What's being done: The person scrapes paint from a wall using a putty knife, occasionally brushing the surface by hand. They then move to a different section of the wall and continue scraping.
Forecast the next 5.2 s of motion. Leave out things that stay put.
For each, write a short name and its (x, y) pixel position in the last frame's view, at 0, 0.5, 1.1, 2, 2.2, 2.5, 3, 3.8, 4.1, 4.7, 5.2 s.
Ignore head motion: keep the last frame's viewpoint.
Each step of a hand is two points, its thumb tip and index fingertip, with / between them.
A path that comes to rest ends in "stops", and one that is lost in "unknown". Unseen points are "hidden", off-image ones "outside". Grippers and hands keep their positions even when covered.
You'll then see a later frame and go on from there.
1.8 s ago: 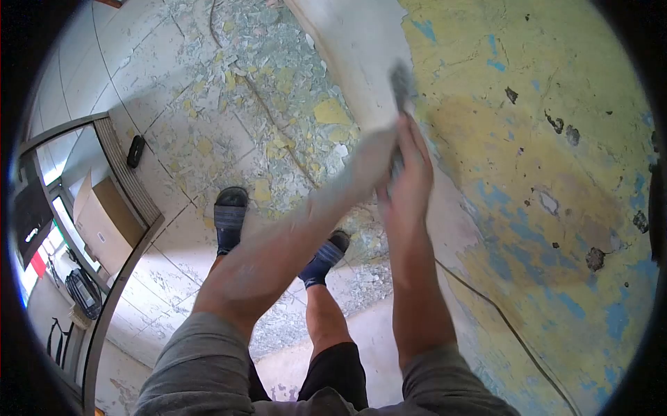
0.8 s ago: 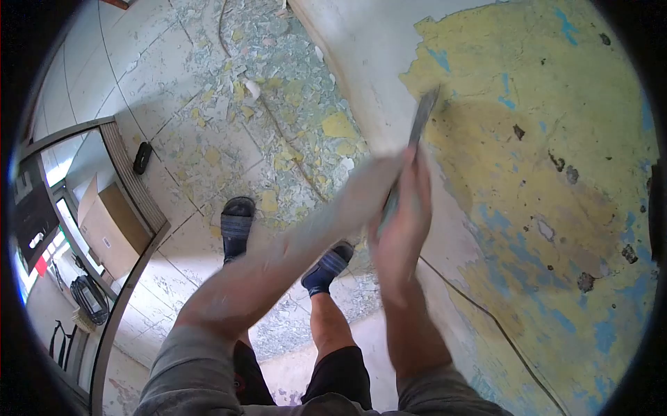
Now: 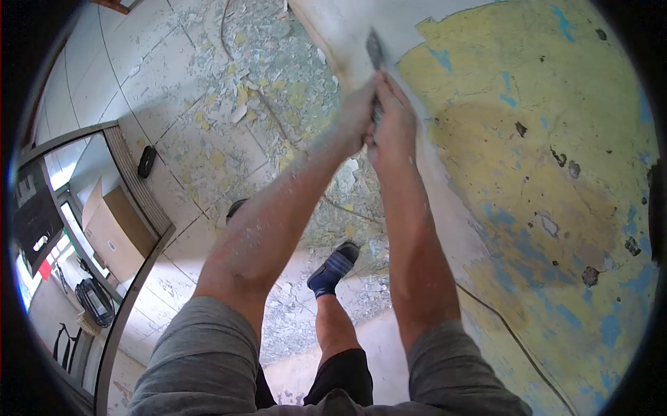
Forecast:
metal putty knife: (377, 67) (391, 85) (376, 62) (405, 159) (392, 116) (414, 141) (404, 125) (390, 162) (386, 129) (398, 102) (364, 122)
left hand: (376, 89)/(391, 112) (378, 98)/(393, 123) (374, 84)/(387, 99) (400, 177)/(413, 195) (388, 143)/(401, 158) (402, 154)/(410, 172) (402, 141)/(418, 166) (375, 166)/(386, 187) (374, 130)/(391, 141) (394, 126)/(409, 147) (352, 136)/(367, 152)
right hand: (394, 89)/(381, 85) (391, 100)/(383, 90) (379, 87)/(366, 84) (401, 177)/(396, 162) (401, 141)/(393, 133) (413, 155)/(401, 149) (404, 150)/(401, 140) (379, 173)/(382, 156) (385, 142)/(381, 130) (404, 132)/(398, 123) (364, 140)/(360, 131)

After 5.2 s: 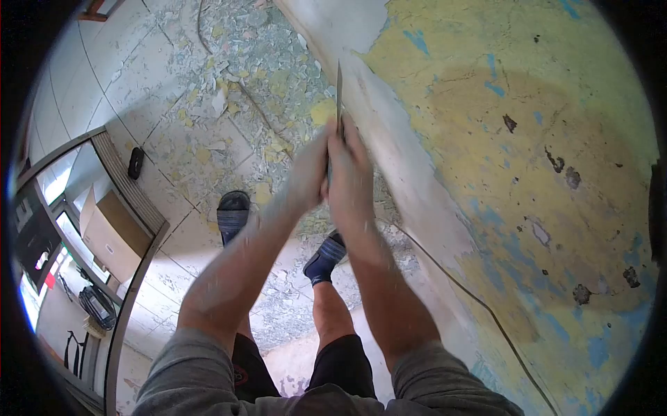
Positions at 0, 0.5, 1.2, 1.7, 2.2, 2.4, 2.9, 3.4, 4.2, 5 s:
metal putty knife: (339, 112) (379, 134) (370, 117) (382, 151) (369, 126) (371, 158) (346, 80) (326, 73) (411, 210) (422, 215)
left hand: (327, 128)/(344, 144) (374, 155)/(390, 172) (367, 138)/(383, 154) (367, 143)/(385, 164) (358, 144)/(369, 163) (355, 151)/(368, 170) (344, 95)/(362, 107) (321, 83)/(333, 100) (401, 216)/(409, 231) (410, 228)/(411, 229)
right hand: (336, 133)/(335, 122) (387, 156)/(377, 150) (380, 142)/(374, 131) (373, 164)/(368, 151) (359, 155)/(370, 137) (357, 162)/(356, 147) (351, 95)/(344, 91) (327, 82)/(318, 91) (404, 234)/(399, 215) (413, 237)/(414, 219)

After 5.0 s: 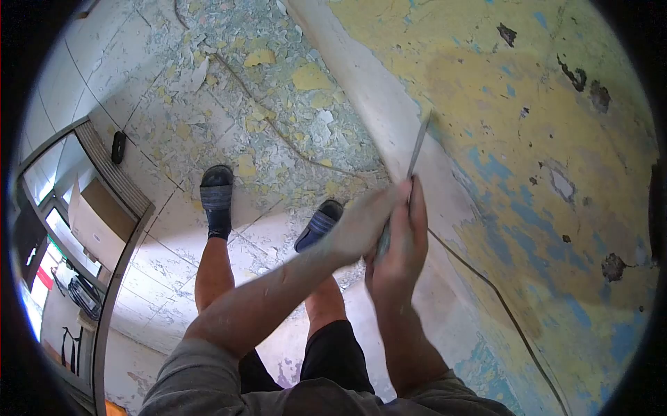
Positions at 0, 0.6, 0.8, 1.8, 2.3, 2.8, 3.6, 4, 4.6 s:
metal putty knife: (412, 170) (385, 137) (391, 153) (377, 102) (363, 104) (379, 106) (493, 268) (456, 149) (497, 271)
left hand: (397, 183)/(400, 188) (379, 154)/(392, 177) (375, 172)/(386, 194) (380, 126)/(392, 149) (356, 108)/(372, 130) (360, 99)/(367, 109) (478, 74)/(414, 2) (333, 296)/(318, 261) (317, 281)/(309, 252)
right hand: (401, 192)/(402, 176) (372, 164)/(367, 150) (377, 187)/(385, 161) (381, 136)/(383, 120) (362, 112)/(352, 107) (380, 128)/(376, 109) (486, 306)/(485, 268) (463, 203)/(458, 162) (484, 282)/(490, 250)

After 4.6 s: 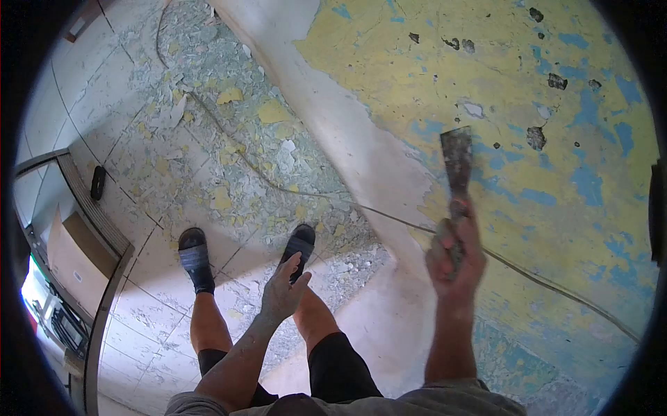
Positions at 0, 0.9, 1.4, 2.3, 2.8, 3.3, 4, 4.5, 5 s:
metal putty knife: (459, 190) (424, 149) (418, 229) (436, 213) (405, 199) (427, 198) (424, 191) (419, 208) (395, 164)
left hand: (310, 278)/(298, 255) (308, 285)/(301, 269) (419, 240)/(409, 216) (434, 228)/(425, 211) (407, 203)/(401, 193) (420, 209)/(409, 195) (422, 205)/(413, 191) (421, 216)/(413, 203) (404, 179)/(398, 171)
right hand: (452, 201)/(447, 178) (431, 182)/(417, 151) (424, 246)/(416, 223) (444, 233)/(430, 217) (417, 208)/(403, 197) (430, 213)/(417, 197) (436, 211)/(422, 197) (426, 230)/(418, 212) (413, 185)/(396, 173)

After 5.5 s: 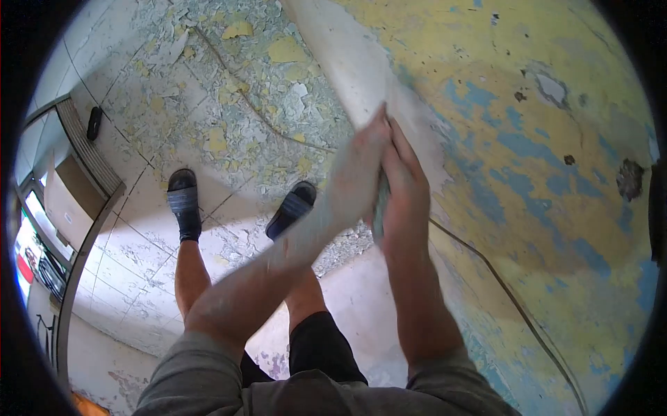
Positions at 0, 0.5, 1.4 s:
metal putty knife: (387, 123) (361, 67) (444, 216)
left hand: (384, 123)/(389, 103) (365, 70)/(375, 83) (431, 228)/(432, 204)
right hand: (396, 136)/(387, 116) (378, 78)/(368, 69) (438, 229)/(433, 207)

